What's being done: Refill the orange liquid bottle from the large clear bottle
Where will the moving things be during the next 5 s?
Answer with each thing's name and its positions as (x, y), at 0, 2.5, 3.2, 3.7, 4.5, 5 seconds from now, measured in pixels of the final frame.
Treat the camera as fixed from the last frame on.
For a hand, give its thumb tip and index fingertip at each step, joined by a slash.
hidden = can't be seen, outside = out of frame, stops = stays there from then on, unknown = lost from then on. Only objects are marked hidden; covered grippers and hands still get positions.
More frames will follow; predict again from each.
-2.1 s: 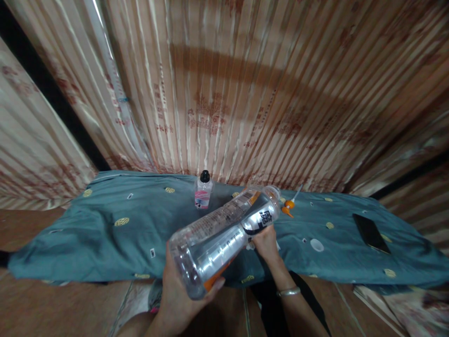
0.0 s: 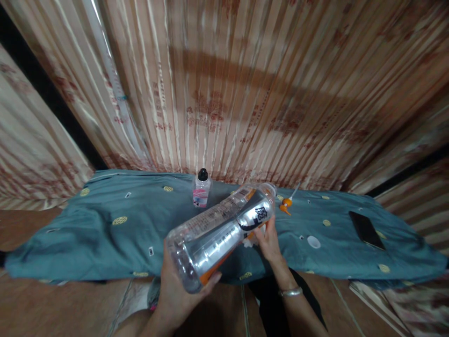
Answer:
right hand: (251, 224)/(264, 204) (238, 226)/(246, 214) (238, 224)/(245, 214) (237, 225)/(246, 213) stops

